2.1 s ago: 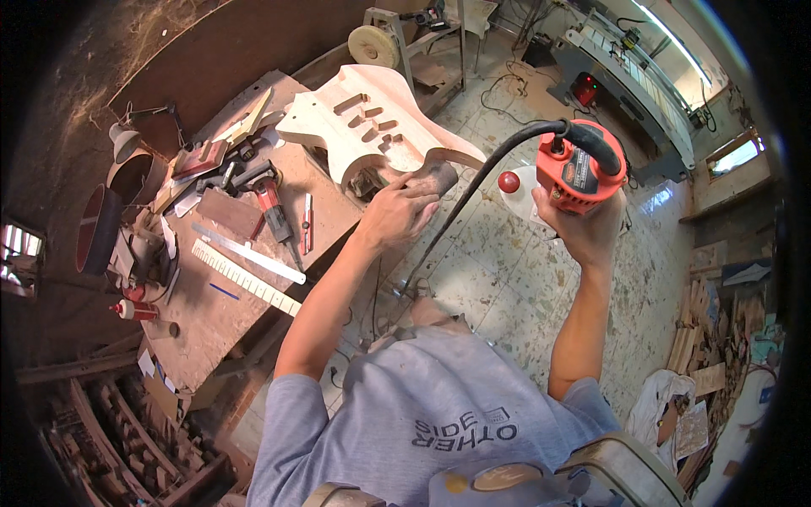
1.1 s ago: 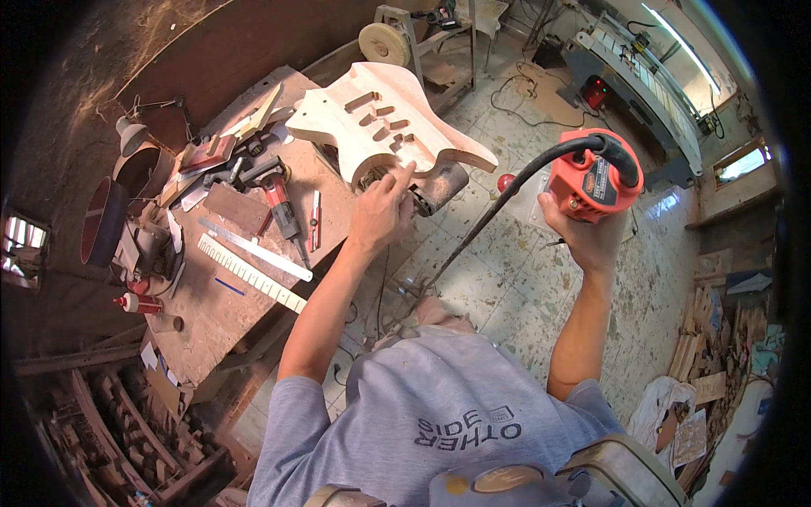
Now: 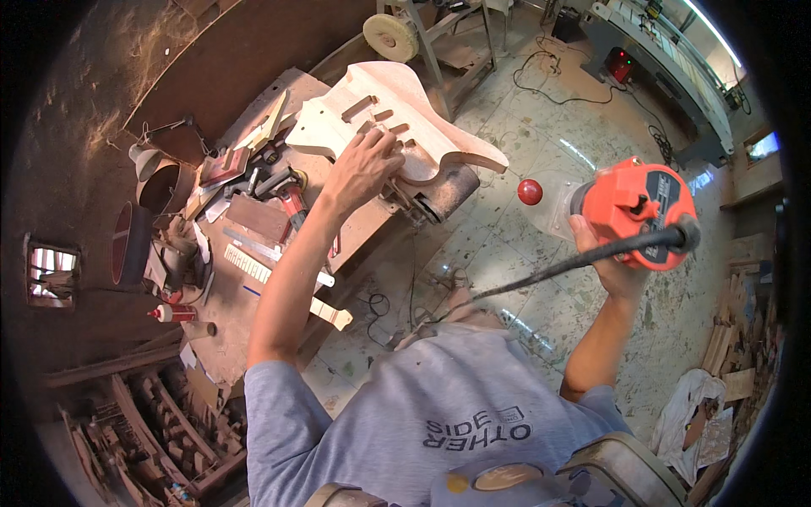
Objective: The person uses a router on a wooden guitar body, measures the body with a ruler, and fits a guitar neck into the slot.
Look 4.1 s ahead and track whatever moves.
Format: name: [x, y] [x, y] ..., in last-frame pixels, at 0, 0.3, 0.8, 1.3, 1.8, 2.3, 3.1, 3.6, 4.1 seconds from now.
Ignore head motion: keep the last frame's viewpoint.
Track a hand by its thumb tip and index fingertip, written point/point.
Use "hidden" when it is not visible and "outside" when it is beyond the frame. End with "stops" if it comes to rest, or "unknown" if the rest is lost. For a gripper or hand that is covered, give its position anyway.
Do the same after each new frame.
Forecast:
orange trim router: [630, 213] [633, 213] [643, 195] [649, 214] [657, 235] [545, 224] [253, 389] [265, 389] [249, 335]
left hand: [390, 174]/[398, 161] [388, 175]/[394, 166] [385, 166]/[387, 156] [387, 174]/[400, 155] [404, 169]/[399, 157] [311, 368]/[331, 224] [284, 407]/[272, 406] [304, 404]/[294, 406] [477, 425]/[472, 434]
right hand: [573, 230]/[596, 193] [579, 223]/[608, 177] [596, 204]/[628, 159] [597, 218]/[627, 176] [606, 233]/[634, 204] [542, 215]/[559, 164] [278, 341]/[251, 352] [279, 351]/[269, 363] [251, 318]/[249, 318]

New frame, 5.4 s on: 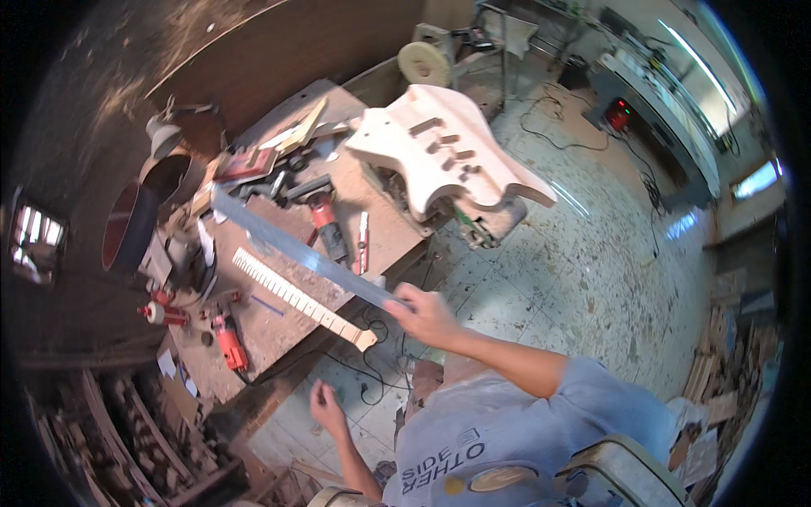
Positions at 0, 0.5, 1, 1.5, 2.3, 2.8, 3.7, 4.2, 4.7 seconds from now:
long steel ruler: [308, 257] [541, 259] [541, 256] [534, 241] [540, 249] [526, 245] [556, 227] [514, 244] [599, 221]
left hand: [325, 387]/[320, 381] [399, 158]/[392, 142] [434, 139]/[421, 122] [434, 139]/[423, 121] [429, 139]/[416, 124] unknown
right hand: [387, 307]/[399, 308] [579, 336]/[579, 345] [589, 333]/[589, 341] [587, 318]/[583, 329] [593, 326]/[596, 341] [581, 324]/[588, 335] [595, 319]/[592, 332] [576, 326]/[573, 339] [601, 305]/[592, 317]

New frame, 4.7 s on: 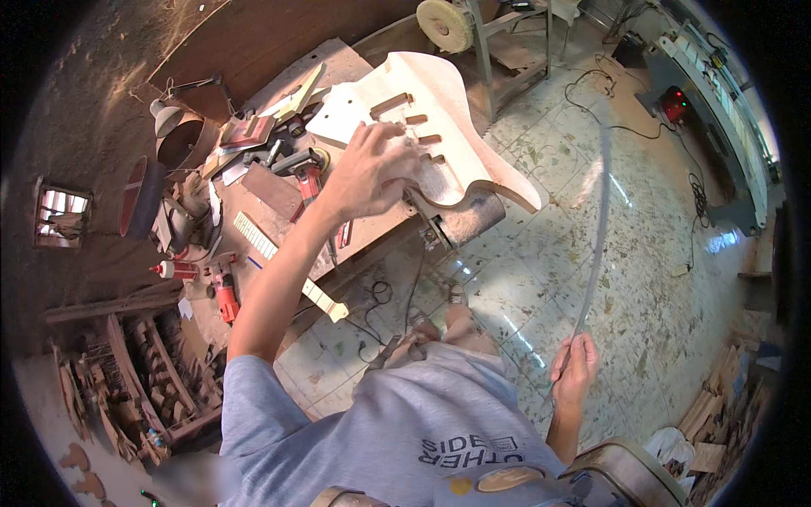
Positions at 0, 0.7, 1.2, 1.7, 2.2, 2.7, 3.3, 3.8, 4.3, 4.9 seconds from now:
long steel ruler: [601, 234] [579, 158] [438, 246] [377, 211] [341, 210] [361, 224] stops
fretted wooden guitar neck: [269, 251] [269, 251] [269, 251] [269, 251] [281, 275] [363, 178] [478, 274] [486, 259] [466, 260] [446, 270]
left hand: [405, 184]/[412, 162] [402, 196]/[413, 184] [408, 217]/[415, 205] [308, 295]/[304, 304] [316, 279]/[326, 283] [400, 299]/[408, 281] [431, 146]/[433, 138] [434, 160]/[437, 142] [407, 169]/[406, 156] [392, 168]/[396, 155]
right hand: [579, 337]/[566, 347] [582, 269]/[575, 281] [523, 327]/[528, 335] [408, 258]/[409, 256] [339, 267]/[349, 253] [362, 247]/[421, 176] [483, 310]/[513, 259] [481, 315]/[504, 264] [480, 289]/[467, 265] [478, 290]/[465, 265]

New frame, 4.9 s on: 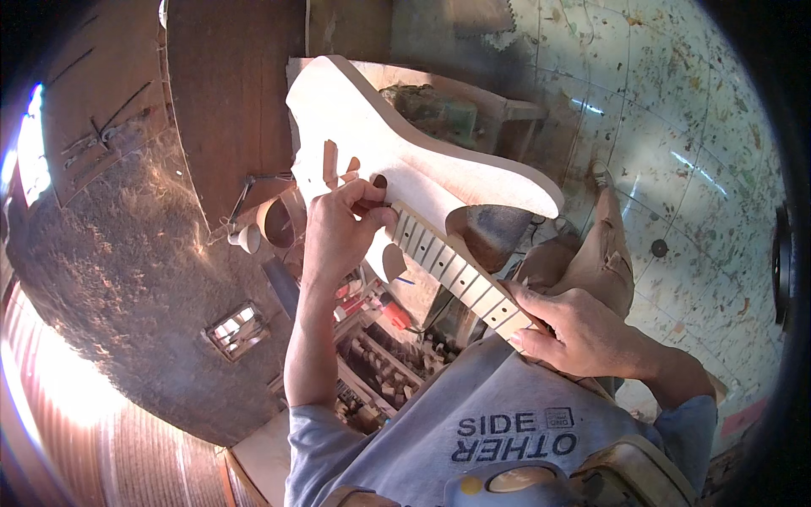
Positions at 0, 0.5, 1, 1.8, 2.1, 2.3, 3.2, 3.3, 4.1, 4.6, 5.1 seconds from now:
fretted wooden guitar neck: [492, 304] [492, 306] [490, 305] [535, 313] [519, 355] [518, 345] [523, 334] [527, 331] [511, 324] [522, 443] [669, 419]
left hand: [387, 214]/[381, 197] [383, 216]/[379, 200] [386, 216]/[380, 200] [404, 177]/[396, 162] [348, 206]/[347, 189] [365, 258]/[364, 245] [445, 196]/[404, 160] [441, 190]/[402, 159] [453, 193]/[397, 153] [433, 175]/[385, 147] [404, 199]/[405, 180]
right hand: [520, 336]/[513, 290] [520, 334]/[510, 288] [522, 342]/[513, 291] [524, 303]/[518, 235] [536, 295]/[522, 227] [544, 285]/[531, 221] [525, 288]/[516, 228] [526, 283]/[518, 224] [548, 286]/[518, 236] [578, 375]/[625, 357] [682, 382]/[726, 357]

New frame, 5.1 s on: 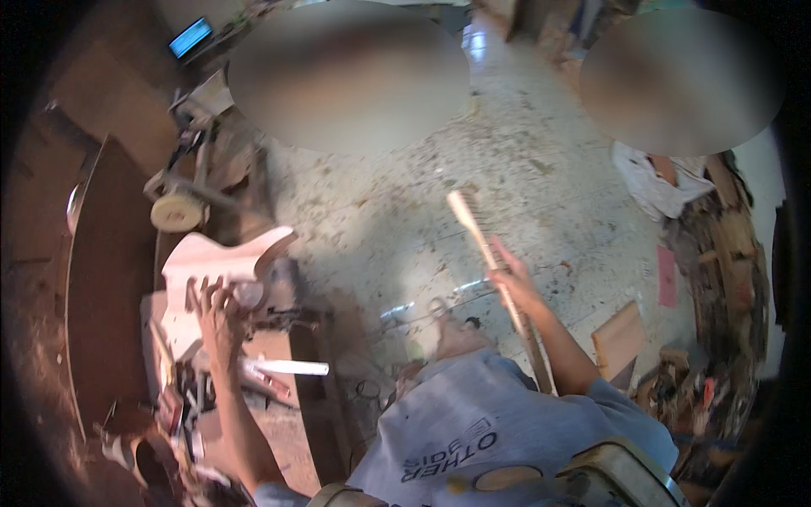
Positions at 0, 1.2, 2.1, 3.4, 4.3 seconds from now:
fretted wooden guitar neck: [504, 281] [542, 303] hidden [640, 283] [677, 297]
left hand: [239, 305]/[238, 287] [387, 322]/[379, 332] [540, 178]/[533, 177] [668, 190]/[669, 190] [716, 280]/[713, 280]
right hand: [492, 276]/[496, 237] [542, 310]/[539, 314] [549, 324]/[546, 329] [638, 274]/[634, 277] [678, 290]/[675, 289]

